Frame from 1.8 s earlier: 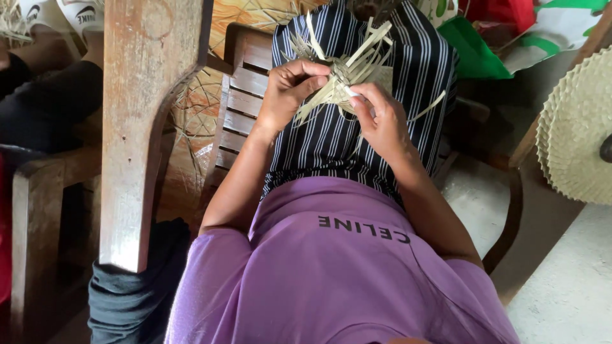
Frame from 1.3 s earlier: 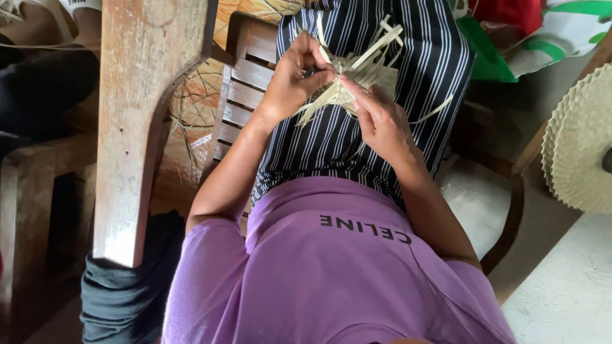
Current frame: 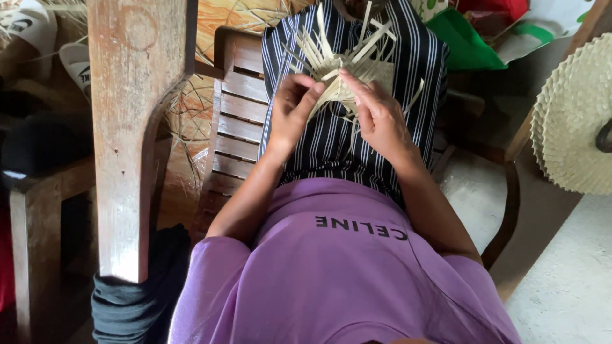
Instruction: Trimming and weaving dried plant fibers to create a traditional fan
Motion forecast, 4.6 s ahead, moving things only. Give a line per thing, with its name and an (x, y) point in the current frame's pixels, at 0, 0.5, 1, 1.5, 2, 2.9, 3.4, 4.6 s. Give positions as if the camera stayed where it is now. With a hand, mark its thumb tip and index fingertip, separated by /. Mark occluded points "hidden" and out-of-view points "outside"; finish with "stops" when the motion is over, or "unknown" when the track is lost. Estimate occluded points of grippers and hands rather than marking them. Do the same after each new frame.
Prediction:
partly woven fiber piece with loose strips: (348, 78) (351, 81) (350, 84) (351, 84) (352, 84) (352, 87) (354, 90) (345, 83)
small white-handled weaving tool: hidden hidden hidden (344, 101) (347, 105) (368, 118) (382, 127) (331, 121)
left hand: (319, 85)/(313, 81) (329, 85)/(326, 66) (325, 85)/(330, 89) (336, 95)/(333, 85) (334, 87)/(329, 93) (331, 83)/(325, 72) (337, 75)/(331, 79) (322, 65)/(321, 68)
right hand: (361, 97)/(340, 70) (358, 101)/(347, 77) (351, 110)/(337, 89) (348, 110)/(338, 85) (351, 110)/(347, 90) (357, 124)/(343, 103) (360, 122)/(365, 109) (336, 107)/(333, 105)

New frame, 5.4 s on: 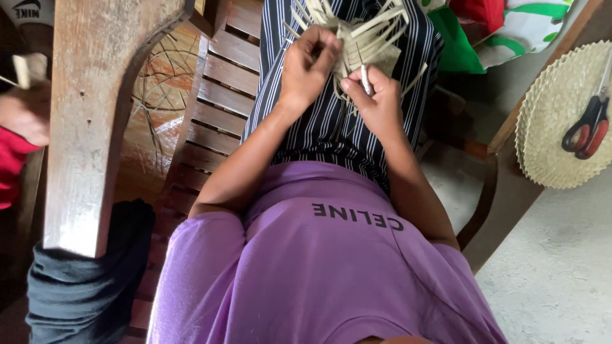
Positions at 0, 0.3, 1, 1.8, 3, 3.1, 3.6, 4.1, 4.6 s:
partly woven fiber piece with loose strips: (359, 50) (363, 51) (361, 49) (334, 33) (343, 29) stops
left hand: (335, 44)/(336, 53) (335, 32)/(336, 41) (342, 32)/(342, 32) (315, 34)/(321, 24) (325, 36)/(324, 17) (330, 34)/(329, 18) (325, 32)/(323, 15) (326, 30)/(325, 25) (324, 26)/(320, 20)
right hand: (343, 82)/(351, 88) (345, 80)/(348, 83) (350, 83)/(369, 66) (346, 77)/(331, 41) (350, 70)/(332, 37) (352, 72)/(333, 37) (346, 68)/(334, 39) stops

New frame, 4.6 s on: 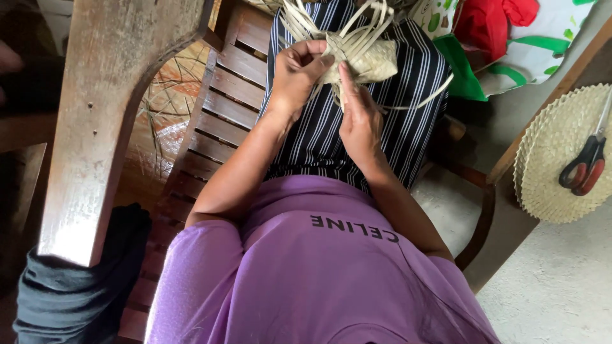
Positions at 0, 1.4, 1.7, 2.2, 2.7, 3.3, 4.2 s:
partly woven fiber piece with loose strips: (354, 59) (441, 104) (440, 113) (374, 107) (330, 79) (354, 99) (456, 117)
scissors with red and black handles: (591, 151) (591, 151) (591, 151) (584, 167) (579, 53) (133, 80) hidden
left hand: (333, 57)/(330, 52) (483, 171)/(508, 146) (599, 184)/outside (581, 169)/(606, 200) (595, 109)/outside (167, 88)/(158, 38) (334, 199)/(351, 191)
right hand: (350, 97)/(347, 70) (484, 155)/(484, 138) (498, 148)/(506, 131) (411, 119)/(419, 100) (354, 124)/(350, 95) (358, 132)/(350, 106) (429, 149)/(445, 130)

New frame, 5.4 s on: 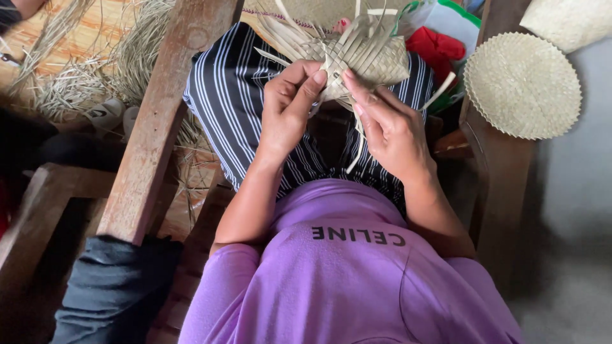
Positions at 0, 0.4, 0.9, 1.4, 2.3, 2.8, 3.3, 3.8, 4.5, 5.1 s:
partly woven fiber piece with loose strips: (359, 63) (358, 90) (345, 52) (326, 8) outside (318, 3) (287, 2) (305, 0) outside (362, 19)
small white-handled weaving tool: (356, 108) (351, 122) (337, 82) (334, 29) (359, 12) (315, 15) (285, 25) (305, 20) hidden hidden
left hand: (322, 72)/(333, 76) (319, 101)/(326, 109) (315, 68)/(321, 76) (274, 22)/(285, 14) (337, 21)/(338, 21) (285, 31)/(285, 29) (266, 26)/(264, 19) (283, 19)/(282, 12) (321, 16)/(323, 18) (330, 35)/(325, 38)
right hand: (362, 101)/(348, 74) (356, 127)/(347, 104) (336, 87)/(326, 62) (334, 39)/(327, 12) (360, 19)/outside (316, 26)/(309, 4) (288, 33)/(281, 15) (307, 27)/(302, 10) (339, 11)/outside (362, 34)/(354, 7)

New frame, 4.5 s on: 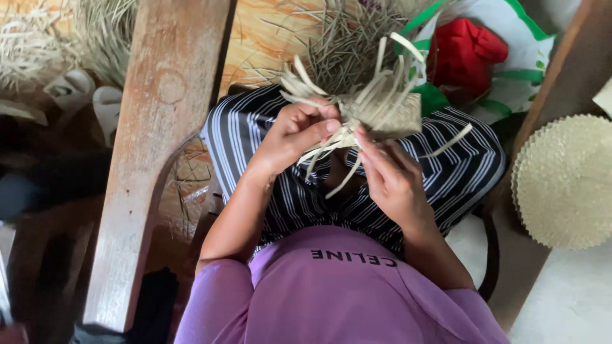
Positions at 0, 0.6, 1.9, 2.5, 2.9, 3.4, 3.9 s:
partly woven fiber piece with loose strips: (371, 115) (388, 124) (381, 142) (383, 144) (391, 136) (387, 142) (391, 144)
small white-handled weaving tool: hidden hidden hidden (423, 212) (386, 172) hidden hidden
left hand: (335, 124)/(338, 121) (344, 134)/(337, 134) (353, 139)/(345, 147) (356, 131)/(357, 138) (369, 154)/(363, 147) (374, 147)/(368, 141) (368, 139)/(368, 138)
right hand: (361, 149)/(353, 130) (385, 159)/(380, 136) (390, 185)/(371, 157) (400, 205)/(409, 178) (382, 157)/(381, 152) (380, 153)/(378, 152) (382, 169)/(380, 168)

